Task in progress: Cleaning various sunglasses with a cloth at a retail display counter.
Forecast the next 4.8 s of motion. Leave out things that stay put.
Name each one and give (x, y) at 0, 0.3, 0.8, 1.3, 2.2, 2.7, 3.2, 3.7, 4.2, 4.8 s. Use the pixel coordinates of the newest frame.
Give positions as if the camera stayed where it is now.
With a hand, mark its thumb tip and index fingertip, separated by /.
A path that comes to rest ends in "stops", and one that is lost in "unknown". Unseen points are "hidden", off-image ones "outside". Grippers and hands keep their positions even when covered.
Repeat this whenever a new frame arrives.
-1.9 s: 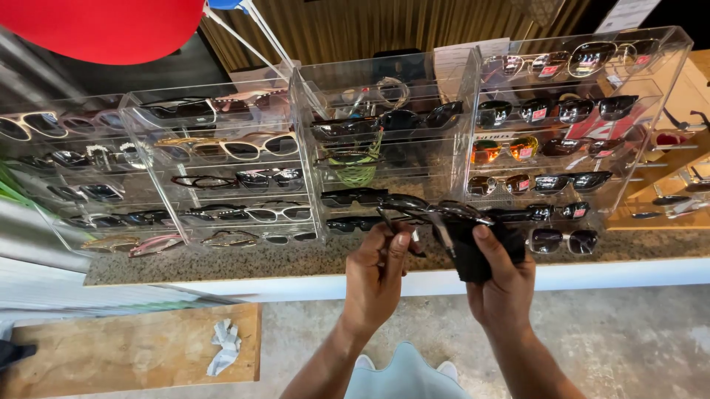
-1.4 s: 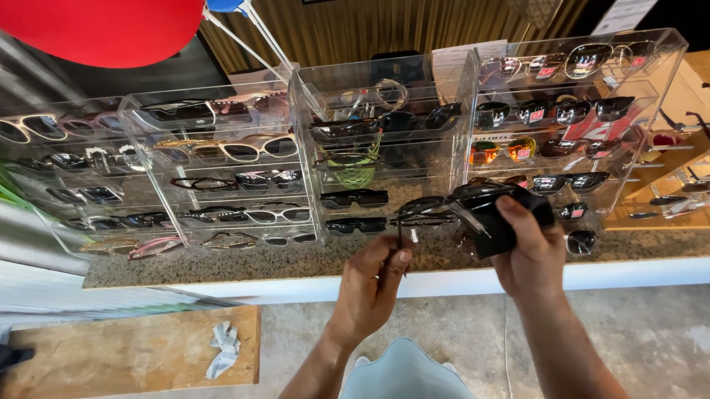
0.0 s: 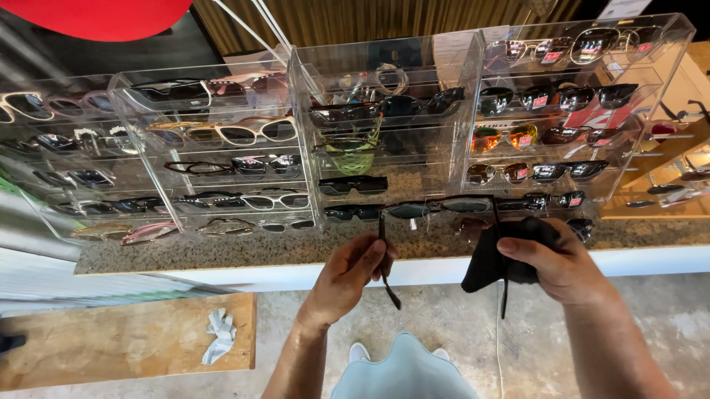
dark tortoiseshell sunglasses: (436, 208) (426, 221) (431, 240) (432, 253) (403, 256) (421, 268) (427, 282) (424, 277) (426, 280) (419, 277)
black cleaning cloth: (501, 255) (485, 241) (481, 242) (481, 236) (550, 195) (536, 208) (427, 248) (419, 250) (427, 263) (406, 247)
left hand: (380, 246)/(395, 258) (394, 272)/(410, 269) (414, 255)/(415, 240) (416, 262)/(420, 253) (388, 250)/(394, 264) (408, 265)/(413, 263) (416, 277)/(418, 268) (407, 273)/(410, 261) (403, 275)/(392, 250) (405, 270)/(405, 260)
right hand: (511, 243)/(500, 241) (479, 241)/(487, 256) (469, 258)/(475, 259) (473, 243)/(483, 245) (565, 206)/(559, 195) (529, 238)/(529, 221) (450, 279)/(432, 253) (445, 274)/(419, 246) (463, 266)/(434, 247) (431, 269)/(408, 238)

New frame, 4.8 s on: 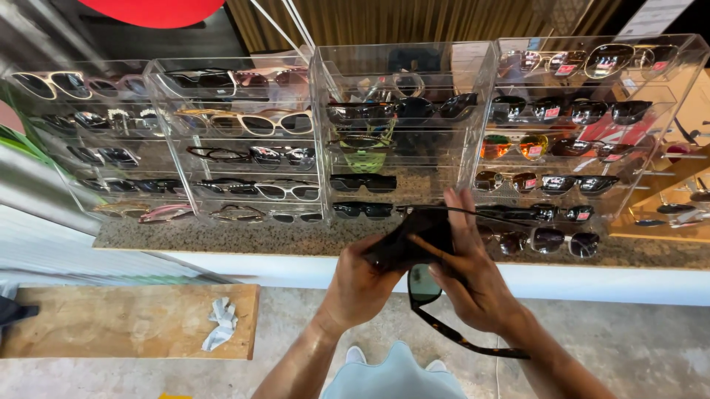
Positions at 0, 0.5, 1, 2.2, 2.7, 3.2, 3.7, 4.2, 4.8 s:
dark tortoiseshell sunglasses: (423, 269) (416, 265) (403, 235) (408, 229) (409, 225) (406, 217) (409, 225) stops
black cleaning cloth: (413, 239) (421, 235) (482, 232) (422, 239) (423, 240) (427, 255) (436, 237) (425, 240) (434, 242)
left hand: (410, 261)/(411, 252) (403, 260)/(410, 249) (392, 235)/(394, 239) (394, 230)/(402, 228) (398, 225)/(403, 226) (399, 225)/(401, 232) (402, 227)/(406, 233) (396, 229)/(402, 231) (394, 230)/(397, 234)
right hand: (435, 262)/(415, 231) (446, 256)/(429, 234) (509, 250)/(497, 247) (437, 270)/(428, 224) (433, 275)/(426, 229) (457, 273)/(441, 217) (454, 263)/(462, 209) (424, 272)/(428, 240) (439, 269)/(435, 242)

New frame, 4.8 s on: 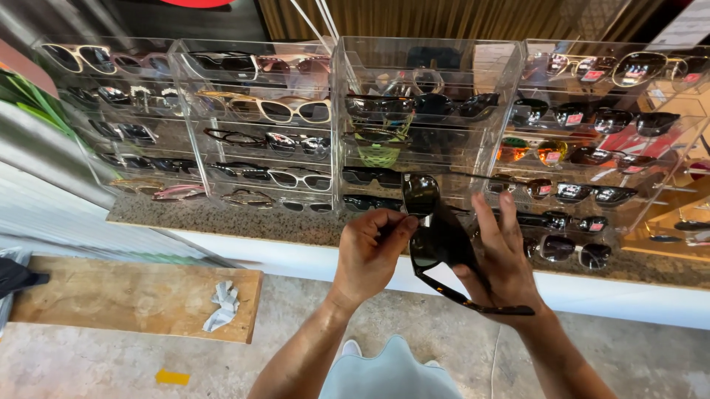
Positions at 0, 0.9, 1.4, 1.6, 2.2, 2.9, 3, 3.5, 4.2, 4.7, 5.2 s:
dark tortoiseshell sunglasses: (423, 221) (439, 262) (436, 262) (433, 262) (433, 268) (413, 195) (422, 196) (423, 200) (412, 201) stops
black cleaning cloth: (451, 239) (477, 215) (489, 209) (532, 213) (457, 217) (480, 263) (465, 279) (529, 304) (495, 299) (465, 281) (505, 286)
left hand: (412, 224)/(414, 229) (428, 255)/(428, 266) (427, 258)/(427, 267) (425, 258)/(422, 267) (425, 263)/(423, 268) (401, 195)/(400, 206) (411, 194)/(408, 206) (413, 199)/(412, 209) (401, 201)/(402, 211) stops
right hand: (455, 268)/(452, 240) (488, 245)/(476, 226) (473, 219)/(477, 206) (518, 217)/(528, 206) (442, 226)/(442, 213) (471, 274)/(476, 255) (448, 275)/(453, 258) (510, 308)/(496, 283) (457, 306)/(460, 271) (428, 284)/(431, 260) (501, 297)/(480, 284)

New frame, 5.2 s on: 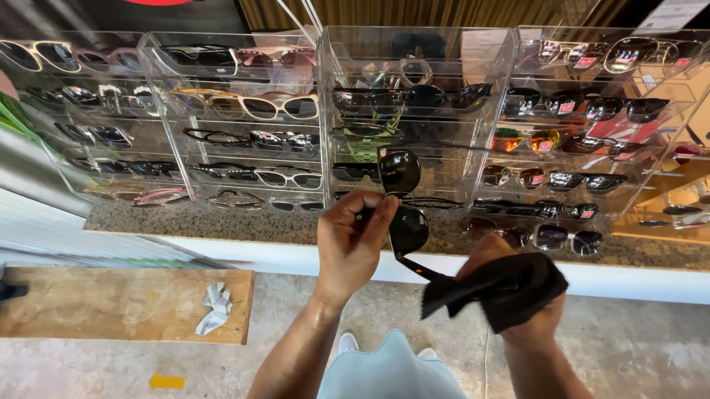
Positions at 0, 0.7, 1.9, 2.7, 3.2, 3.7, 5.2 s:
black cleaning cloth: (505, 288) (506, 290) (476, 257) (441, 256) (494, 277) (463, 255) (441, 266)
left hand: (390, 205)/(395, 210) (385, 205)/(392, 208) (376, 204)/(378, 204) (394, 218)/(394, 224) (392, 201)/(397, 210) (403, 215)/(407, 227) (392, 215)/(394, 222)
right hand: (501, 300)/(479, 286) (487, 303)/(475, 282) (476, 269)/(468, 266) (447, 275)/(466, 269) (478, 271)/(486, 258) (454, 255)/(469, 231) (434, 285)/(446, 250)

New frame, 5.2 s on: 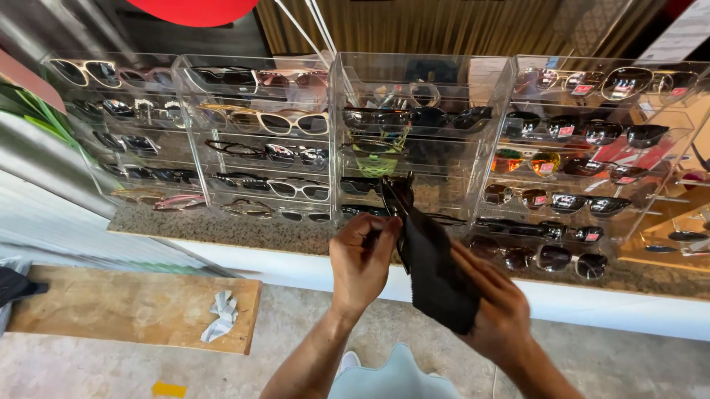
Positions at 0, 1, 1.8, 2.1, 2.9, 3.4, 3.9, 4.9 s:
dark tortoiseshell sunglasses: (396, 216) (412, 205) (453, 301) (445, 337) (453, 307) (446, 229) (470, 57) (456, 72)
black cleaning cloth: (440, 275) (470, 255) (507, 309) (489, 330) (498, 293) (616, 309) (572, 379) (518, 376)
left hand: (395, 224)/(396, 231) (401, 213)/(407, 208) (441, 314)/(432, 302) (434, 342)/(437, 332) (444, 321)/(447, 306) (434, 242)/(444, 231) (457, 65)/(455, 57) (443, 78)/(442, 68)
right hand: (434, 294)/(446, 259) (431, 265)/(446, 252) (501, 325)/(502, 305) (490, 349)/(482, 334) (496, 312)/(489, 295) (644, 331)/(632, 324) (598, 390)/(589, 376) unknown

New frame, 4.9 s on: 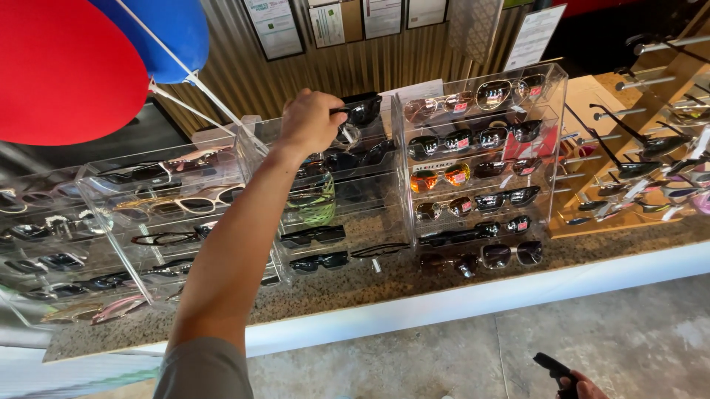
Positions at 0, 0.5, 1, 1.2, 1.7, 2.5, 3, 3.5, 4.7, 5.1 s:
dark tortoiseshell sunglasses: (355, 110) (334, 157) (331, 228) (320, 241) (312, 258) (346, 248) (349, 241) (353, 242) (351, 239) (352, 232)
black cleaning cloth: (509, 368) (484, 376) (413, 333) (401, 334) (365, 315) (366, 277) (371, 274) (378, 273) (374, 271) (381, 248)
left hand: (345, 118)/(342, 109) (325, 176)/(330, 161) (323, 246)/(325, 221) (315, 255)/(315, 227) (309, 276)/(291, 250) (334, 298)/(327, 279) (335, 298)/(329, 276) (337, 297)/(332, 275) (339, 289)/(327, 271) (341, 288)/(330, 263)

